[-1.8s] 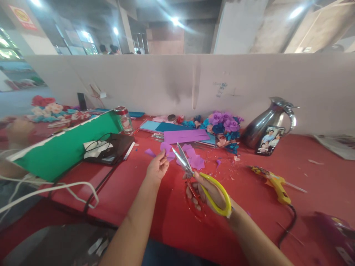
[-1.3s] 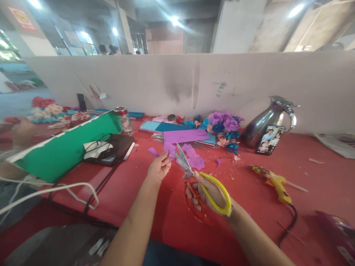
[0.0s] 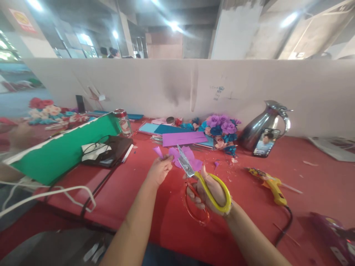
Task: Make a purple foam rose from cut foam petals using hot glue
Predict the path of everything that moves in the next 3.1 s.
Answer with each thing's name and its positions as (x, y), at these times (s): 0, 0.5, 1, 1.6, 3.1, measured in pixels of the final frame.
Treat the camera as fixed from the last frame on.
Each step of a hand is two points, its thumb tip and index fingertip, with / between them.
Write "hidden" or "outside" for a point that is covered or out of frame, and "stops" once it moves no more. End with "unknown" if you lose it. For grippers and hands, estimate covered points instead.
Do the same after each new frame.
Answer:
scissors with yellow and red handles: (197, 180) (209, 174) (223, 171) (230, 179) (230, 179)
purple foam rose bud: (158, 151) (157, 151) (157, 152) (141, 153) (150, 150)
stack of purple foam petals: (174, 153) (173, 154) (172, 153) (154, 150) (168, 158)
left hand: (174, 157)/(167, 161) (173, 157)/(166, 160) (173, 157)/(168, 159) (156, 150)/(150, 157) (156, 155)/(157, 153)
right hand: (200, 167)/(184, 178) (207, 162)/(196, 170) (224, 173)/(227, 171) (202, 164)/(193, 167) (184, 158)/(179, 155)

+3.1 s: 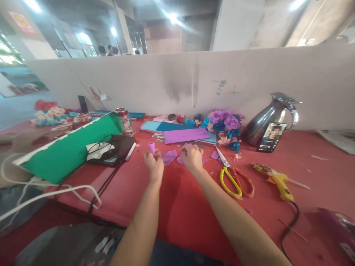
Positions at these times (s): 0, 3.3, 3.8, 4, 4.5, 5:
purple foam rose bud: (151, 148) (187, 156) (187, 151) (186, 150) (183, 152) (176, 152)
right hand: (186, 156)/(181, 152) (184, 166)/(183, 168) (182, 165)/(184, 166) (180, 166)/(181, 168) (183, 163)/(181, 164) (188, 161)/(185, 159)

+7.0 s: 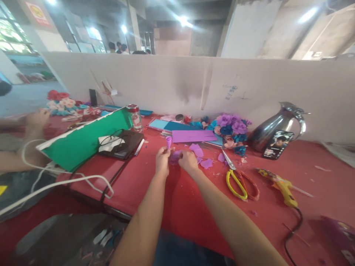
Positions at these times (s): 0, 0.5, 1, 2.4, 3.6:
purple foam rose bud: (169, 141) (170, 141) (168, 140) (174, 148) (189, 150)
purple foam petal: hidden hidden (174, 165) (178, 158) (201, 157)
left hand: (172, 149)/(170, 149) (172, 150)/(170, 149) (170, 149)/(169, 149) (168, 152)/(170, 153) (203, 160)/(199, 161)
right hand: (182, 160)/(179, 159) (185, 158)/(181, 155) (185, 163)/(180, 160) (181, 172)/(179, 165) (205, 157)/(203, 158)

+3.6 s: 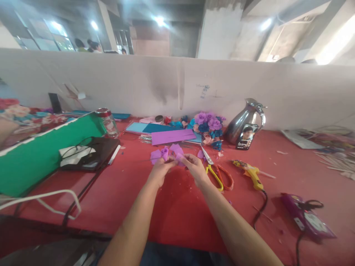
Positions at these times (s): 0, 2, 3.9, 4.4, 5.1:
yellow hot glue gun: (251, 172) (215, 163) (196, 169) (198, 167) (198, 172)
purple foam rose bud: (165, 153) (169, 163) stops
purple foam petal: (179, 158) (171, 175) (172, 177) stops
left hand: (180, 161)/(177, 163) (170, 175)/(169, 173) (169, 179)/(170, 171) (168, 178)/(171, 171) (170, 178)/(171, 168)
right hand: (181, 158)/(180, 159) (211, 177)/(213, 171) (194, 177)/(199, 181) (194, 176)/(199, 179) (194, 181)/(200, 185)

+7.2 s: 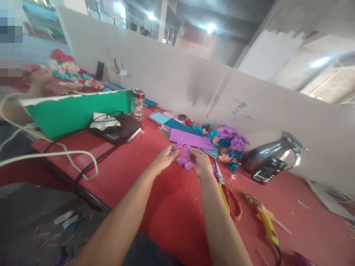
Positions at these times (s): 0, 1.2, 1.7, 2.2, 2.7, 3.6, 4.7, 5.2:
purple foam petal: (186, 151) (190, 146) (187, 147) (187, 148) (187, 148) (184, 150) (183, 147) (181, 145)
right hand: (190, 151)/(189, 152) (194, 146)/(193, 146) (191, 146)/(192, 146) (190, 147)/(190, 147) (189, 147)/(188, 147) (189, 150)/(187, 147) (184, 151)/(182, 148) (184, 149)/(181, 147)

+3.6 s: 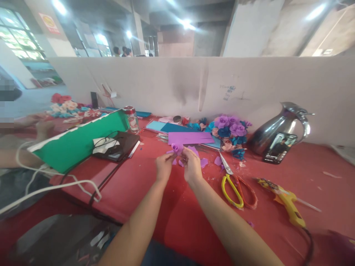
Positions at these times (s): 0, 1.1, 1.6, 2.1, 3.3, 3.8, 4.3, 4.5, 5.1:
purple foam rose bud: (176, 149) (177, 148) (176, 146) (177, 147) (175, 151) (176, 149) (181, 152) (183, 152) (184, 150)
left hand: (177, 154)/(176, 152) (178, 156)/(177, 153) (178, 155)/(177, 152) (177, 156)/(177, 153) (178, 155)/(179, 154) (182, 156)/(183, 153) (183, 157)/(184, 155) stops
right hand: (184, 151)/(182, 149) (179, 153)/(178, 150) (179, 151)/(178, 150) (177, 154)/(179, 151) (187, 153)/(187, 147) (182, 153)/(182, 151) (182, 153)/(185, 151) (183, 154)/(182, 151) (179, 158)/(180, 153)

